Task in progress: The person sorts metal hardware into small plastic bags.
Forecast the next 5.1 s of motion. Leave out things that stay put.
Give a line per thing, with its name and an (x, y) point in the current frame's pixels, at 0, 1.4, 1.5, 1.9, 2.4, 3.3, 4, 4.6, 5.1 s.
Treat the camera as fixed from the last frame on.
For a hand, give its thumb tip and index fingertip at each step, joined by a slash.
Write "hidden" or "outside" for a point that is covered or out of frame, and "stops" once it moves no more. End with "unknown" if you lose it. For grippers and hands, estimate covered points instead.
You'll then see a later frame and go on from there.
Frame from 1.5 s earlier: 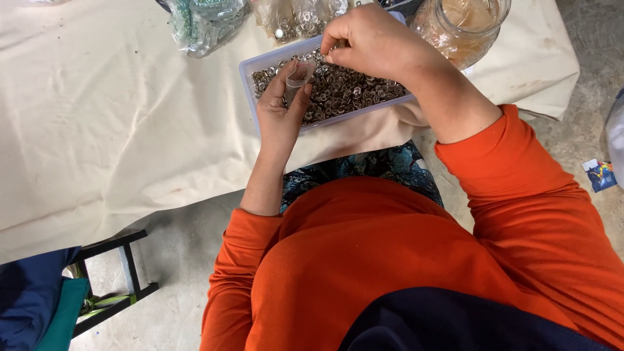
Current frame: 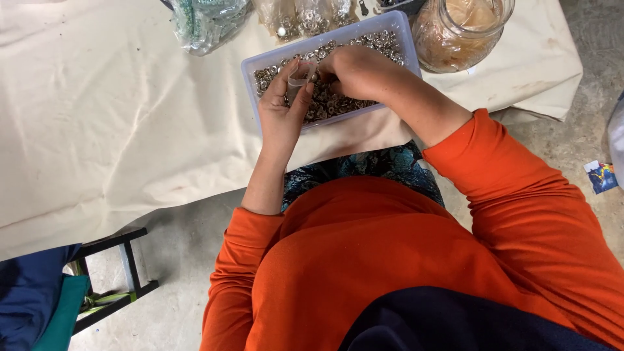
small clear zip bag: (298, 83) (294, 82) (294, 82) (297, 81) (297, 81) (296, 80) (238, 20) (250, 23) (261, 5)
left hand: (309, 85)/(297, 60) (303, 84)/(291, 60) (303, 84)/(291, 59) (306, 84)/(296, 60) (308, 84)/(296, 58) (312, 98)/(308, 73) (245, 35)/(246, 31) (258, 39)/(255, 34) (261, 23)/(257, 25)
right hand: (336, 87)/(327, 83) (317, 99)/(310, 94) (320, 94)/(316, 95) (323, 56)/(321, 54) (304, 61)/(298, 59) (297, 63)/(281, 40) (397, 105)/(388, 76) (408, 111)/(398, 90) (405, 122)/(391, 103)

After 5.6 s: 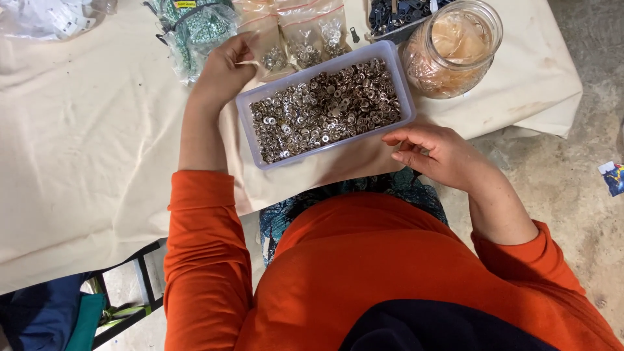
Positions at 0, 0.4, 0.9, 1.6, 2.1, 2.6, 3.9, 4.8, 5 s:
small clear zip bag: hidden hidden hidden hidden hidden hidden (321, 189) (305, 195) (266, 181)
left hand: (256, 66)/(251, 54) (278, 75)/(284, 63) (253, 44)/(258, 50) (265, 52)/(254, 16) (278, 106)/(259, 66) (331, 167)/(333, 136) (327, 196)/(334, 188) (306, 210)/(315, 180) (270, 187)/(266, 154)
right hand: (396, 157)/(384, 140) (395, 161)/(382, 144) (396, 161)/(382, 147) (420, 129)/(414, 117) (471, 37)/(483, 41) unknown

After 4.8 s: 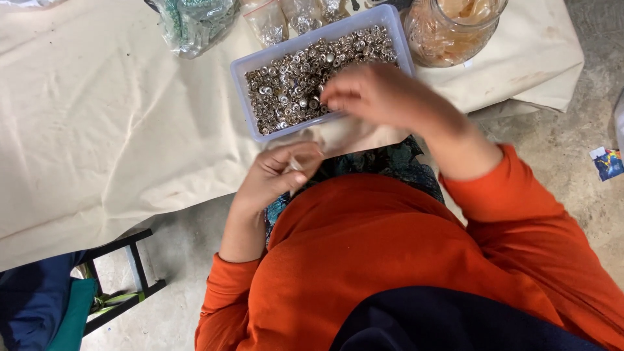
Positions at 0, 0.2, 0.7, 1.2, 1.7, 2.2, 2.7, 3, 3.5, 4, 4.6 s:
small clear zip bag: (304, 164) (265, 144) (247, 96) (267, 87) (293, 81) (292, 83) (291, 82) (292, 82) (292, 83) (278, 78) (277, 81)
pinch of silver metal snap parts: hidden hidden hidden hidden (339, 56) (308, 65) (295, 58) (298, 59) (298, 58) hidden hidden
left hand: (305, 178)/(315, 148) (269, 150)/(265, 115) (252, 100)/(236, 71) (280, 96)/(261, 65) (306, 91)/(289, 60) (307, 90)/(292, 59) (306, 90)/(293, 61) (307, 88)/(294, 61) (307, 90)/(294, 63) (292, 85)/(276, 59) (290, 86)/(274, 61)
right hand: (331, 114)/(326, 109) (333, 104)/(315, 71) (321, 78)/(292, 68) (322, 66)/(320, 65) (331, 47)/(327, 48) (303, 57)/(292, 60) (296, 54)/(290, 55) (306, 55)/(291, 53) (312, 50)/(290, 53) (320, 74)/(303, 73) (324, 71)/(316, 63)

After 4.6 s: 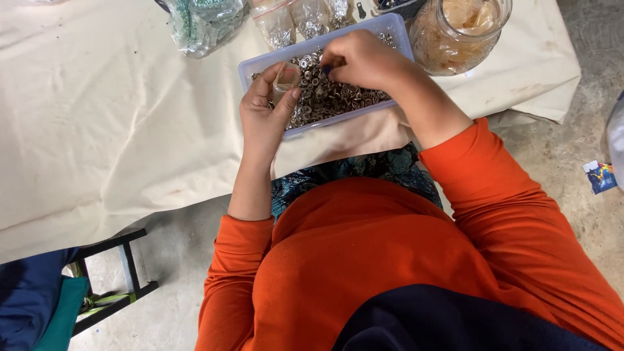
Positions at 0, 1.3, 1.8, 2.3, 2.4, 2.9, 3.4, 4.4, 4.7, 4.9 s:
small clear zip bag: (286, 84) (298, 89) stops
left hand: (298, 90)/(284, 65) (313, 93)/(302, 66) (308, 92)/(296, 66) (312, 94)/(299, 68) stops
right hand: (332, 76)/(324, 68) (311, 77)/(299, 68) (335, 88)/(327, 85) (323, 60)/(319, 54) (314, 64)/(310, 57) (312, 74)/(297, 64) (328, 71)/(318, 59) (309, 71)/(307, 66) (309, 66)/(305, 60) (304, 78)/(303, 72)

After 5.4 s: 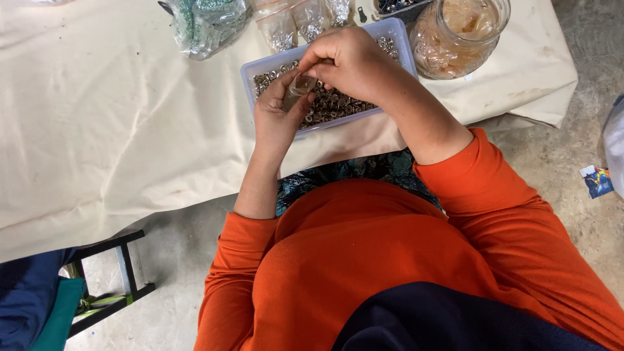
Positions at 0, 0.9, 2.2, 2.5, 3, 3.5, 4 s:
left hand: (312, 95)/(304, 71) (310, 95)/(299, 71) (308, 95)/(298, 70) (301, 92)/(289, 68) (301, 96)/(285, 69) (307, 96)/(295, 69) (307, 95)/(294, 68)
right hand: (309, 71)/(300, 71) (324, 62)/(324, 56) (335, 90)/(321, 66) (332, 85)/(326, 79) (335, 77)/(327, 65) (328, 59)/(318, 52) (305, 68)/(303, 67)

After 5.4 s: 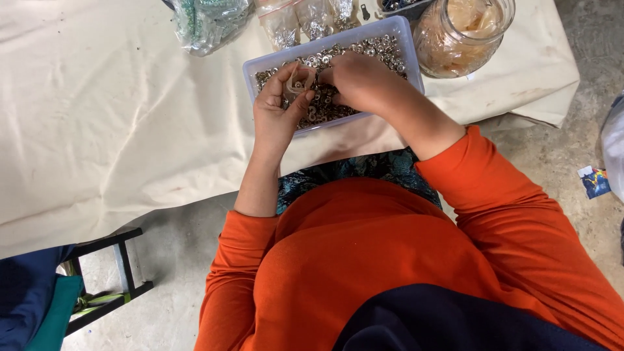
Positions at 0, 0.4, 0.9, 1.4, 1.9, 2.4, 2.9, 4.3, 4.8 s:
small clear zip bag: (299, 84) (300, 85) (301, 86) (300, 84) (301, 85) (285, 88) (300, 94) (315, 17) (324, 16)
left hand: (310, 92)/(298, 64) (311, 92)/(300, 66) (312, 93)/(301, 66) (311, 93)/(301, 65) (312, 93)/(301, 65) (276, 83)/(276, 57) (291, 91)/(290, 53) (302, 156)/(317, 152) (301, 155)/(315, 142)
right hand: (340, 98)/(330, 88) (332, 65)/(330, 62) (304, 69)/(297, 60) (306, 67)/(301, 57) (305, 68)/(301, 66) (316, 68)/(304, 48) (308, 87)/(296, 49) (324, 26)/(337, 21) (379, 2)/outside

